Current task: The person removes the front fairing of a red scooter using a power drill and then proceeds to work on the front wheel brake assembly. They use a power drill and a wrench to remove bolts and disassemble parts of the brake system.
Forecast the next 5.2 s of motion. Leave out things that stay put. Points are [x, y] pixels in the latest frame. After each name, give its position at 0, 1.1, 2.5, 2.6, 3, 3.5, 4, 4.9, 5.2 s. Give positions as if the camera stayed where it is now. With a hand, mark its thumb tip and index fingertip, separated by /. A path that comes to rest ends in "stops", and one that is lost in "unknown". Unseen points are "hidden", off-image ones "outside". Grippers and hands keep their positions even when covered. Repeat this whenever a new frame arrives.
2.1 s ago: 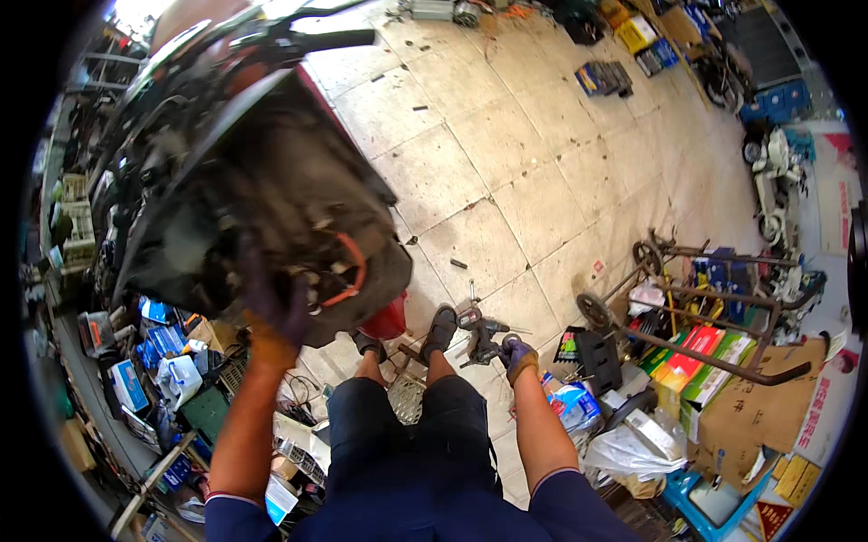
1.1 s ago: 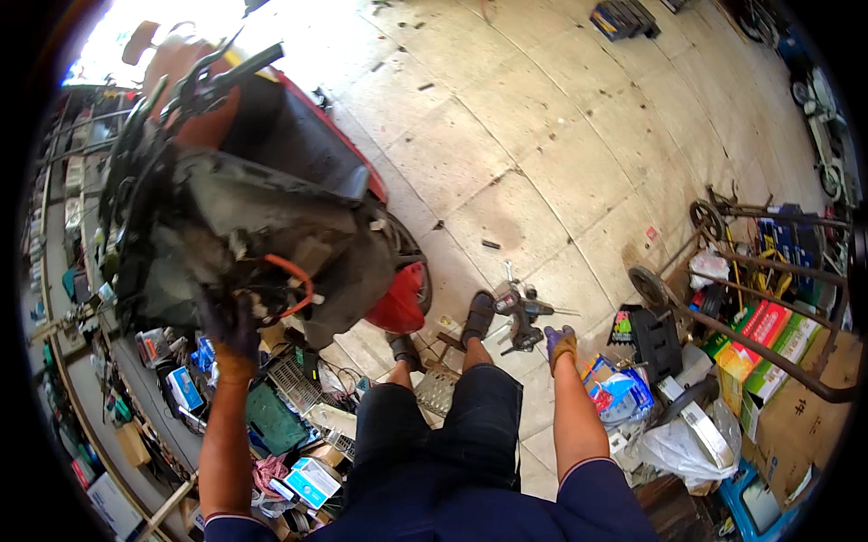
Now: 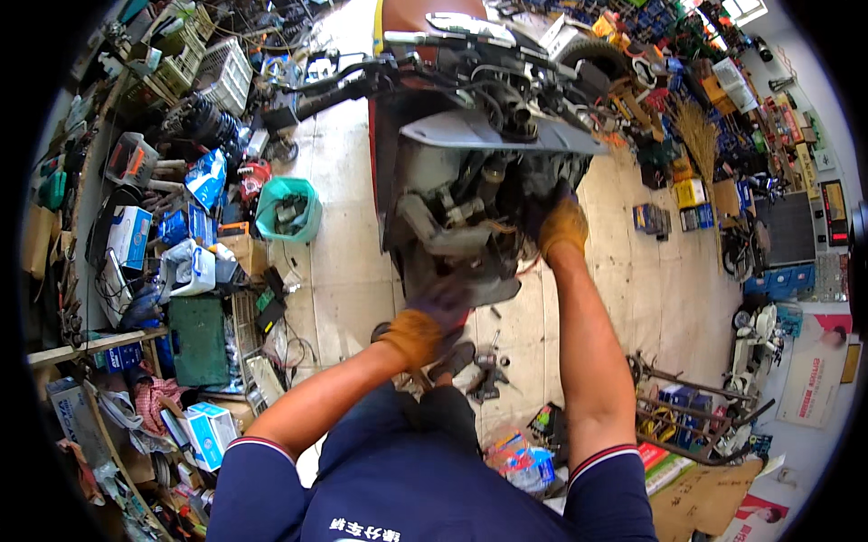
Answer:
left hand: [455, 330]/[461, 297] [349, 362]/[343, 354] [465, 199]/[470, 177] [469, 185]/[477, 165] [493, 184]/[512, 154] [476, 165]/[492, 119] [389, 336]/[372, 309] [433, 339]/[425, 326] [436, 334]/[430, 325]
right hand: [533, 200]/[564, 181] [540, 208]/[564, 184] [539, 204]/[562, 188] [532, 206]/[556, 191] [536, 207]/[559, 191] [535, 203]/[560, 185] [556, 233]/[581, 208] [463, 337]/[468, 328] [460, 337]/[468, 323]

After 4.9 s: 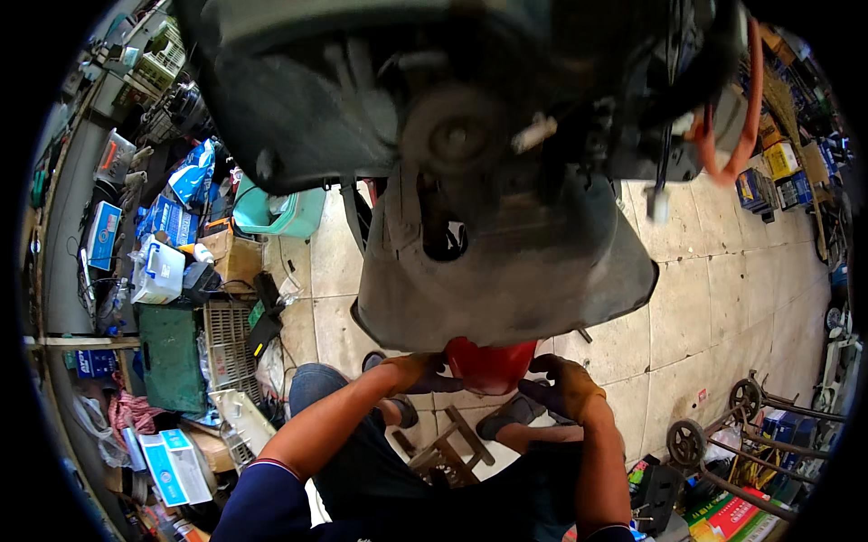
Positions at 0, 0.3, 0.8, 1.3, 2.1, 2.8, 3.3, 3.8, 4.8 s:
scooter front wheel with red fender: [490, 363] [494, 326] [494, 305] [490, 310] [504, 325] [522, 299] [540, 284] [543, 293] [541, 269]
left hand: [468, 389]/[460, 362] [476, 380]/[469, 361] [477, 361]/[465, 358] [472, 369]/[463, 359] [468, 376]/[469, 370] [516, 362]/[518, 354] [558, 356]/[558, 352] [547, 361]/[548, 352] [499, 386]/[499, 378]
right hand: [526, 386]/[536, 366] [520, 385]/[536, 358] [530, 401]/[558, 358] [523, 392]/[543, 358] [481, 381]/[498, 364] [514, 364]/[530, 353] [555, 351]/[561, 337] [546, 355]/[563, 335] [522, 388]/[545, 365]

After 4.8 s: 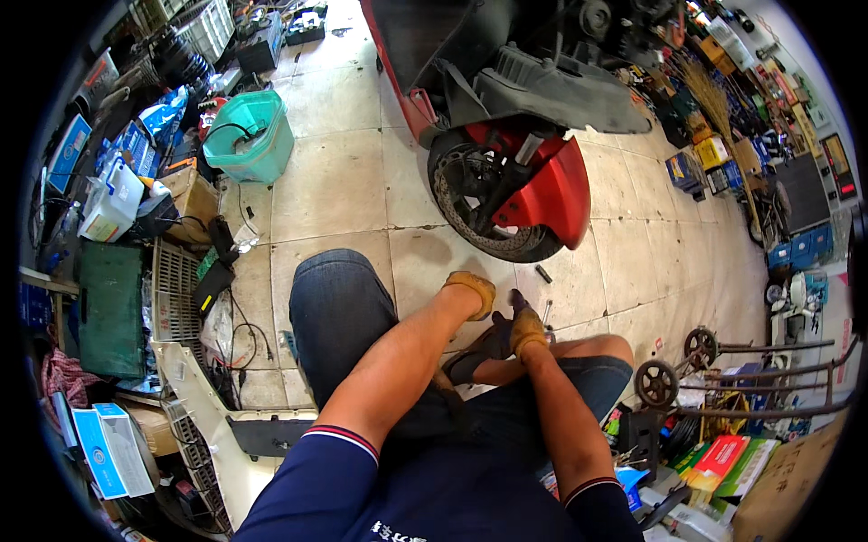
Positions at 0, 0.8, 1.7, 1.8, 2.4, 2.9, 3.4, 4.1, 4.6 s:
left hand: [480, 303]/[478, 300] [466, 319]/[466, 314] [475, 326]/[483, 319] [477, 327]/[485, 319] stops
right hand: [498, 315]/[518, 290] [488, 330]/[498, 304] [492, 333]/[493, 311] stops

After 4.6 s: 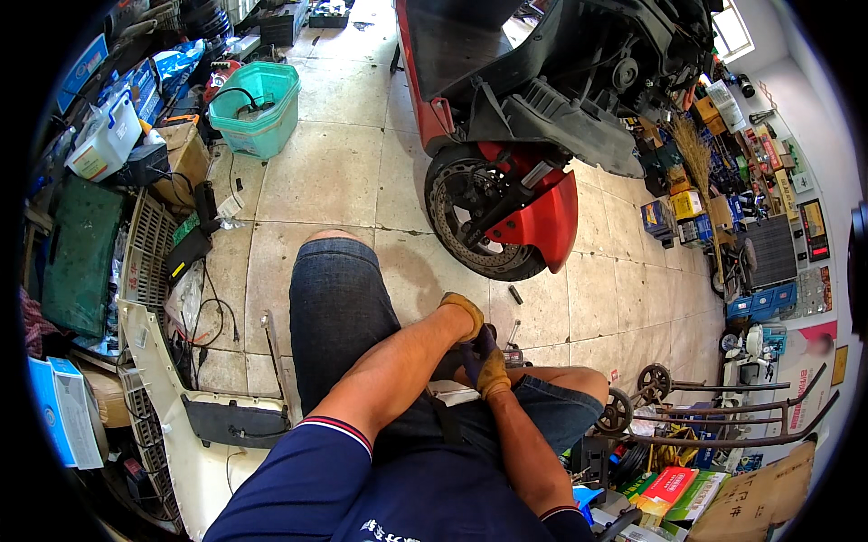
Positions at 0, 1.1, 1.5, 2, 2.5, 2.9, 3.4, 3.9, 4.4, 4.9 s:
left hand: [463, 333]/[466, 325] [457, 333]/[463, 325] [455, 334]/[464, 326] [459, 333]/[465, 326] [464, 330]/[468, 324] [463, 334]/[467, 327] [494, 336]/[492, 330] [285, 297]/[276, 281] [274, 370]/[273, 368] [269, 381]/[256, 369]
right hand: [466, 340]/[470, 323] [464, 340]/[470, 321] [464, 339]/[470, 323] [465, 339]/[470, 324] [464, 339]/[470, 322] [461, 341]/[471, 319] [465, 330]/[473, 311] [483, 317]/[488, 303] [488, 314]/[494, 300] [584, 301]/[580, 285]

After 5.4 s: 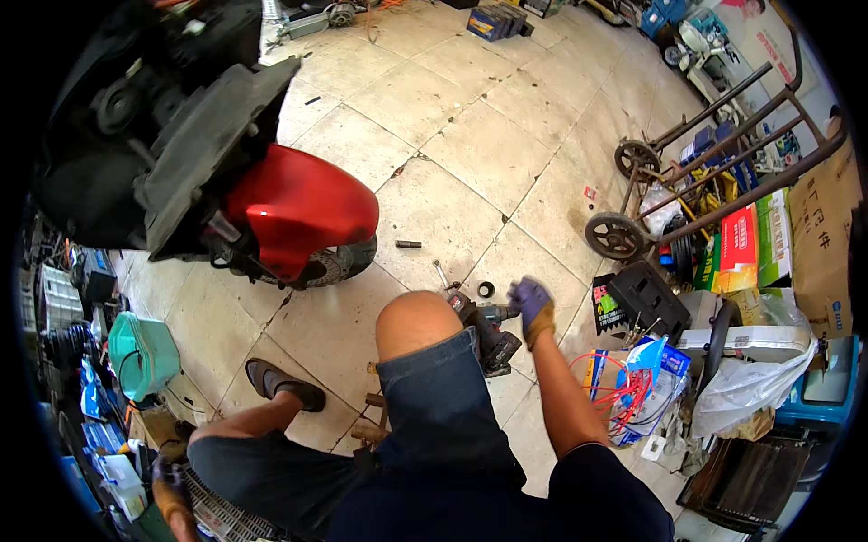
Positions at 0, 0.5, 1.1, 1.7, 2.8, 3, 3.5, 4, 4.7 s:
black cordless impact wrench: [486, 336] [476, 334] [490, 330] [473, 299] [315, 406] [311, 403] [292, 364] [297, 359] [279, 346]
left hand: [178, 462]/[169, 449] [218, 367]/[209, 341] [247, 354]/[242, 331] [403, 276]/[403, 268] [284, 316]/[302, 310] [308, 340]/[312, 338] [291, 298]/[304, 307] [315, 297]/[322, 308] [293, 280]/[303, 276]
right hand: [527, 284]/[530, 277] [477, 324]/[483, 314] [492, 326]/[500, 321] [487, 288]/[484, 279] [353, 386]/[332, 353] [329, 402]/[318, 382] [335, 357]/[332, 347] [322, 363]/[319, 351] [305, 349]/[307, 337]

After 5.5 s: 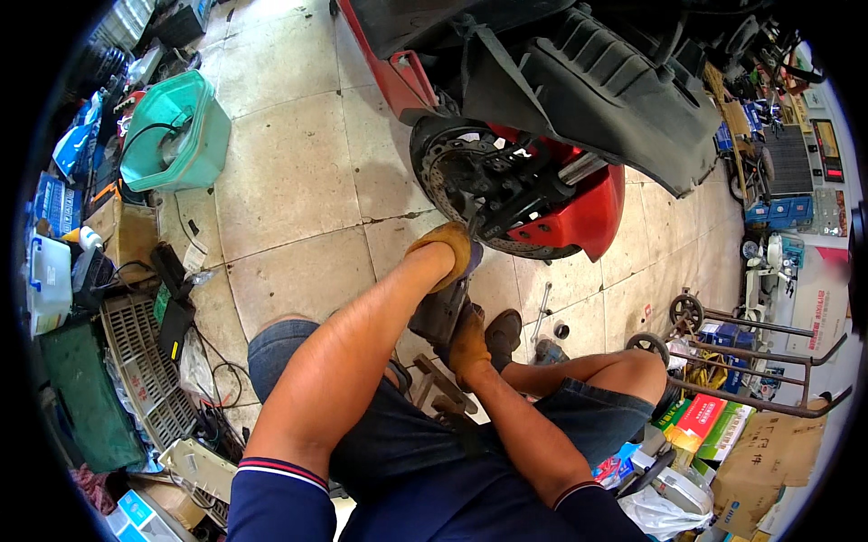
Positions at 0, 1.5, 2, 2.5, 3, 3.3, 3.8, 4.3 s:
black cordless impact wrench: [441, 309] [438, 280] [427, 270] [423, 265] [407, 272] [410, 305] [414, 317] [412, 306]
left hand: [449, 269]/[449, 257] [468, 228]/[454, 224] [443, 237]/[430, 230] [447, 221]/[435, 218] [430, 225]/[420, 223] [429, 185]/[419, 174] [379, 132]/[377, 118] [394, 128]/[389, 114]
right hand: [429, 327]/[440, 297] [420, 296]/[436, 266] [413, 293]/[425, 268] [406, 296]/[404, 272] [392, 284]/[402, 260] [412, 338]/[430, 299] [417, 335]/[431, 316] [453, 188]/[435, 189]

